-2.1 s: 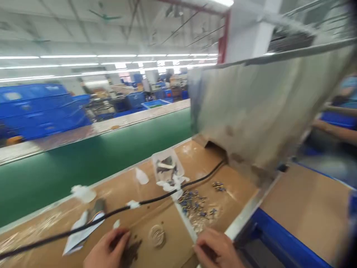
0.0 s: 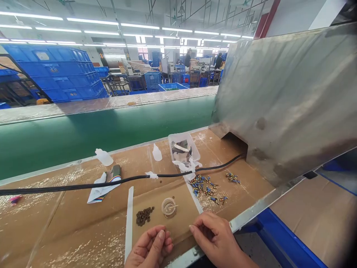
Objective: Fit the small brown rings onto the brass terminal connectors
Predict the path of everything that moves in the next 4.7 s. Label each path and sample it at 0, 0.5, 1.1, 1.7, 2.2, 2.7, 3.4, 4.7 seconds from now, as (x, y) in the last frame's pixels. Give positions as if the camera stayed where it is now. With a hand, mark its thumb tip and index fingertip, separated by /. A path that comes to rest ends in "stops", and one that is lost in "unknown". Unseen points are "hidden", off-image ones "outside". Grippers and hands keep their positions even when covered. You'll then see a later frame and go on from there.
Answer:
thin wooden toothpick: (173, 207) (173, 207) (173, 207) (173, 207) (172, 206) (171, 205) (173, 208) (170, 225)
right hand: (193, 226)/(196, 237) (188, 218)/(189, 225) (189, 217)/(189, 224) (185, 213)/(182, 206) (178, 208)/(174, 208) (178, 207)/(174, 208) (178, 209)/(175, 211) (177, 223)/(175, 226)

